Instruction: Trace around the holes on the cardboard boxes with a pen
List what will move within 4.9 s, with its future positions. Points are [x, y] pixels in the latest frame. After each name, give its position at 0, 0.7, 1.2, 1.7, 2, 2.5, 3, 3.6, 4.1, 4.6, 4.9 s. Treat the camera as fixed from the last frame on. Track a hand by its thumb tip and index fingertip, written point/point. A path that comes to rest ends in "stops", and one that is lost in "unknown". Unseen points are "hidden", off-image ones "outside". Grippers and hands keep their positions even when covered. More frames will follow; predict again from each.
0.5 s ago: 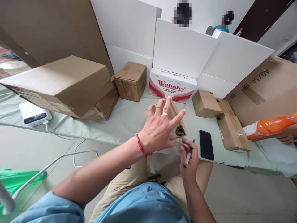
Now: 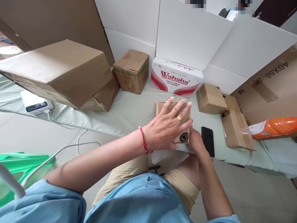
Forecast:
plain cardboard box with a corner hole: [173, 121] [173, 114] [177, 117] [174, 116] [177, 112] [176, 112] [173, 111] [162, 101] [154, 101] [143, 108] [136, 116]
pen with a black tip: [188, 139] [188, 128] stops
black smartphone: [208, 141] [209, 141] [208, 156] hidden hidden hidden [209, 158] [195, 139] [193, 140] stops
left hand: [173, 144]/[190, 120] [167, 134]/[180, 127] [168, 137]/[180, 131] [171, 137]/[181, 130] [172, 136]/[182, 130] [171, 136]/[181, 130] [171, 132]/[180, 124] [163, 121]/[170, 109] [159, 126]/[159, 109] [116, 124]/[128, 123] [114, 123]/[113, 120]
right hand: [188, 135]/[187, 128] [201, 143]/[214, 145] [199, 151]/[212, 152] [187, 170]/[209, 156] [178, 173]/[206, 160] [168, 172]/[196, 158] [196, 154]/[215, 148] [190, 145]/[202, 140] [189, 146]/[201, 142] [174, 116]/[173, 110] [170, 119]/[162, 123]

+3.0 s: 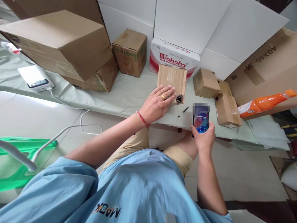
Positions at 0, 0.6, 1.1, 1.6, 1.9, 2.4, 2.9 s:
plain cardboard box with a corner hole: [172, 85] [161, 76] [154, 75] [143, 85] [137, 93] [139, 108] [179, 114]
black smartphone: [201, 118] [191, 116] [189, 119] stops
left hand: [169, 104]/[177, 97] [162, 94]/[169, 83] [159, 97]/[159, 82] [122, 92]/[130, 98] [118, 95]/[115, 96] [122, 104]/[120, 99] [152, 113]/[152, 94]
right hand: [191, 126]/[207, 122] [186, 122]/[196, 119] [185, 123]/[195, 121] [172, 93]/[171, 91] [168, 95]/[161, 101] [163, 113]/[161, 114] [196, 124]/[190, 121]

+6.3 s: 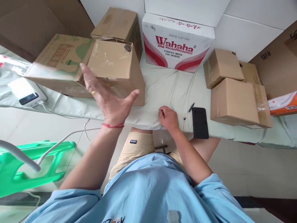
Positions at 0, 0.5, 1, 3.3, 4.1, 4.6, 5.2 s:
taped cardboard box with a corner hole: [116, 71] [140, 107] [158, 133] [143, 155] [167, 155] [166, 151] [154, 156]
right hand: [161, 112]/[158, 112] [162, 111]/[159, 112] [189, 134]/[178, 125] [169, 192]/[173, 191] unknown

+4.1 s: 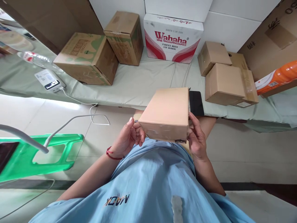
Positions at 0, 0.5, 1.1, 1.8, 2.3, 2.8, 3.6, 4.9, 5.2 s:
taped cardboard box with a corner hole: [166, 114] [166, 113] [156, 116] [159, 109] [160, 94] [163, 98] [160, 105] [160, 109] [159, 109]
pen with a black tip: [188, 91] [188, 91] [188, 91] [188, 91] [188, 91] [187, 93] hidden [193, 137] [197, 137]
left hand: [135, 118]/[146, 135] [160, 138]/[171, 126] [143, 131]/[134, 112] [148, 127]/[146, 109] [159, 116]/[153, 103] [165, 115]/[166, 96] [164, 122]/[165, 105] [161, 124]/[165, 109] [161, 124]/[164, 109]

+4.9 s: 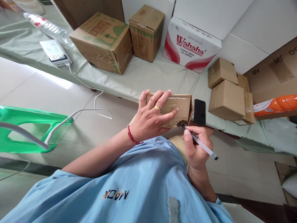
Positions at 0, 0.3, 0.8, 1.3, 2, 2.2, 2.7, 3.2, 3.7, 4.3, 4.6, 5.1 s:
taped cardboard box with a corner hole: [172, 110] [171, 110] [172, 110] [171, 111] [171, 111] [171, 111] [171, 111] [171, 109] [173, 111] [177, 114] [177, 114] [178, 119]
pen with a black tip: [200, 143] [205, 144] [203, 146] [198, 145] [204, 145] [204, 146] [211, 131] hidden hidden hidden hidden hidden
black smartphone: [200, 112] [200, 112] [200, 112] [200, 112] [200, 112] [200, 112] [200, 112] [200, 112] [203, 109] [202, 113] [203, 114] [205, 119]
left hand: [169, 125]/[178, 111] [169, 125]/[177, 112] [169, 125]/[177, 111] [168, 126]/[177, 111] [168, 126]/[177, 111] [168, 126]/[177, 112] [166, 126]/[177, 112] [165, 126]/[177, 109] [167, 138]/[175, 105] [168, 136]/[173, 105] [174, 135]/[175, 108] [181, 140]/[189, 124]
right hand: [185, 132]/[185, 129] [190, 130]/[190, 129] [188, 131]/[188, 129] [184, 132]/[183, 131] [190, 130]/[190, 129] [191, 131]/[191, 130] [207, 121]/[208, 117] [190, 105]/[192, 97] [193, 116]/[203, 114] [194, 120]/[204, 120] [193, 121]/[205, 120] [195, 124]/[200, 122]

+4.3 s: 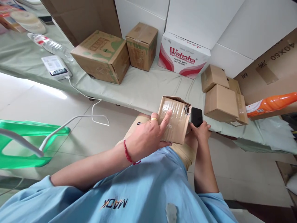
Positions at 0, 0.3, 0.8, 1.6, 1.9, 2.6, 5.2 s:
taped cardboard box with a corner hole: [173, 120] [173, 119] [175, 124] [172, 114] [172, 113] [173, 122] [241, 77]
black smartphone: [197, 117] [197, 117] [197, 122] [196, 136] [196, 136] [207, 122] [195, 110]
left hand: [166, 142]/[169, 111] [172, 140]/[170, 113] [178, 144]/[185, 129] [177, 137]/[182, 136] [179, 139]/[186, 134] [175, 145]/[183, 129] [154, 102]/[153, 100]
right hand: [191, 124]/[201, 123] [190, 125]/[201, 123] [192, 128]/[197, 125] [177, 145]/[204, 132] [176, 146]/[203, 132] [194, 128]/[210, 122] [264, 76]/[257, 81]

